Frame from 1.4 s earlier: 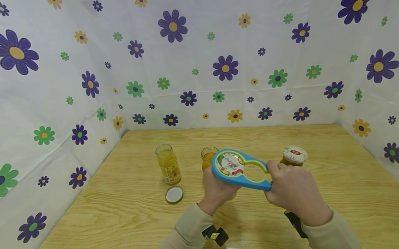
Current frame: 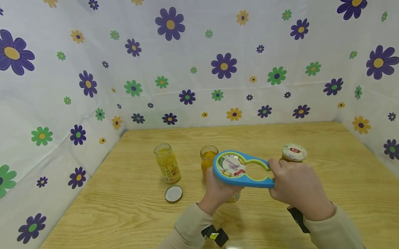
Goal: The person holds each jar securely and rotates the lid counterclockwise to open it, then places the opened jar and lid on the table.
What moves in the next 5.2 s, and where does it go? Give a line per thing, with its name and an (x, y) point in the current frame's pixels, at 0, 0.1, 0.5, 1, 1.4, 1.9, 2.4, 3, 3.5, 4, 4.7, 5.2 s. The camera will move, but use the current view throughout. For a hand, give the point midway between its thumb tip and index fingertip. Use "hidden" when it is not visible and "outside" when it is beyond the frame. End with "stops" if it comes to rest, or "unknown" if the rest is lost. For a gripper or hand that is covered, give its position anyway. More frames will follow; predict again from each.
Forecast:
blue and green jar opener: (246, 169) (246, 169) (246, 170) (247, 170) (247, 171) (248, 171) (248, 173) (249, 174) (249, 175) (250, 177) (250, 180) (251, 182)
glass jar of yellow fruit: (231, 191) (232, 191) (232, 191) (232, 192) (233, 193) (233, 193) (233, 194) (233, 195) (233, 197) (233, 199) (234, 203) (235, 206)
white lid with fruit print: (231, 165) (232, 165) (233, 166) (233, 167) (233, 168) (233, 168) (234, 169) (234, 171) (235, 173) (235, 175) (236, 177) (236, 180)
left hand: (234, 166) (234, 166) (235, 167) (235, 168) (236, 170) (236, 171) (235, 172) (236, 174) (236, 177) (237, 177) (236, 180) (237, 184)

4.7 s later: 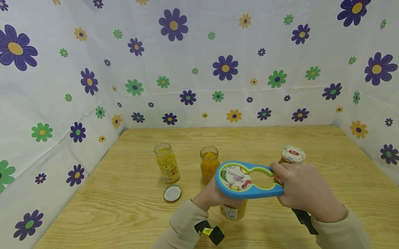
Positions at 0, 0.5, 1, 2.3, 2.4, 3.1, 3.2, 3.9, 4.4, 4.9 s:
blue and green jar opener: (250, 181) (251, 183) (252, 185) (253, 178) (254, 174) (258, 165) stops
glass jar of yellow fruit: (234, 203) (235, 206) (235, 210) (237, 205) (238, 203) (244, 197) (244, 197) (246, 197) stops
white lid with fruit print: (236, 178) (236, 181) (236, 182) (238, 175) (240, 171) (244, 160) stops
left hand: (236, 180) (237, 184) (237, 187) (239, 183) (240, 180) (248, 183) (248, 181) (247, 182) stops
right hand: (268, 178) (266, 178) (267, 180) (267, 174) (267, 172) (270, 170) stops

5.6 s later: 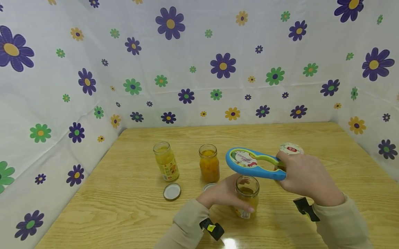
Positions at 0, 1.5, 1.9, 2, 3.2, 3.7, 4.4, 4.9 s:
blue and green jar opener: (257, 164) (272, 154) (278, 151) (278, 151) (256, 197) (255, 194) (258, 190) (257, 190)
glass jar of yellow fruit: (247, 198) (252, 173) (252, 168) stops
white lid with fruit print: (244, 159) (260, 148) (266, 145) (266, 145) (245, 194) (244, 191) (244, 187) (244, 184)
left hand: (244, 183) (242, 166) (243, 161) (243, 161) (234, 166) (235, 166) (233, 166) (230, 166)
right hand: (269, 169) (283, 160) (287, 158) (288, 158) (264, 193) (265, 195) (261, 186) (259, 186)

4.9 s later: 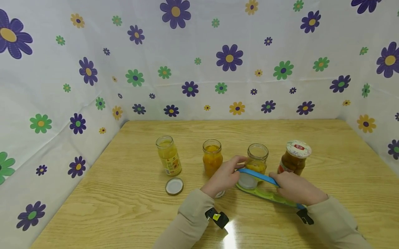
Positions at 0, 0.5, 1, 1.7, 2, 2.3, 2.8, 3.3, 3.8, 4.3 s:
blue and green jar opener: (262, 187) (261, 191) (261, 196) (262, 200) (263, 203) (261, 205) (260, 204) (261, 207) (260, 204) (264, 186)
white lid with fruit print: (248, 181) (246, 186) (246, 192) stops
right hand: (264, 183) (265, 187) (265, 193) (268, 193) (266, 194) (266, 199) (263, 198) (265, 201) (266, 197) (271, 179)

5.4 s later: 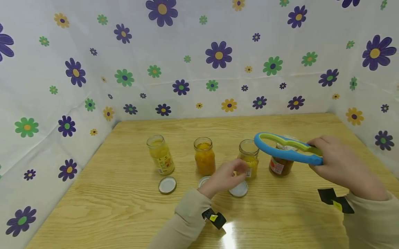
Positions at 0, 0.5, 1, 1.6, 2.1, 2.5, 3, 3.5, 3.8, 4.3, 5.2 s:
blue and green jar opener: (289, 149) (297, 142) (297, 143) (296, 144) (294, 146) (294, 146) (293, 146) (293, 147) (294, 147) (296, 146) (291, 149)
brown jar with white and red lid: (282, 160) (282, 160) (282, 160) (285, 158) (285, 158) (285, 159) (285, 160) (286, 161) (288, 164) (289, 173) (270, 194)
left hand: (238, 168) (256, 167) (264, 159) (274, 152) (274, 151) (280, 150) (279, 150) (279, 153) (277, 154) (277, 166) (259, 184)
right hand: (296, 152) (306, 149) (307, 150) (306, 150) (305, 151) (304, 151) (303, 151) (303, 151) (302, 151) (304, 151) (299, 153)

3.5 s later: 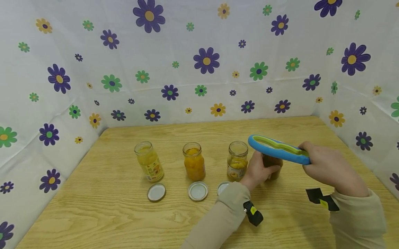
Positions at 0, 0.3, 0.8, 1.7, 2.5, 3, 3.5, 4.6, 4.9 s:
blue and green jar opener: (279, 149) (280, 149) (282, 149) (277, 152) (267, 157) (258, 160) (237, 176) (235, 182) (236, 182)
brown jar with white and red lid: (272, 164) (274, 167) (275, 175) (256, 197) (232, 198) (224, 197) stops
left hand: (266, 156) (265, 157) (265, 168) (247, 187) (224, 189) (217, 189) (220, 185) (221, 187) (222, 188)
right hand: (288, 153) (288, 154) (290, 153) (285, 156) (277, 157) (269, 158) (249, 166) (246, 169) (247, 170)

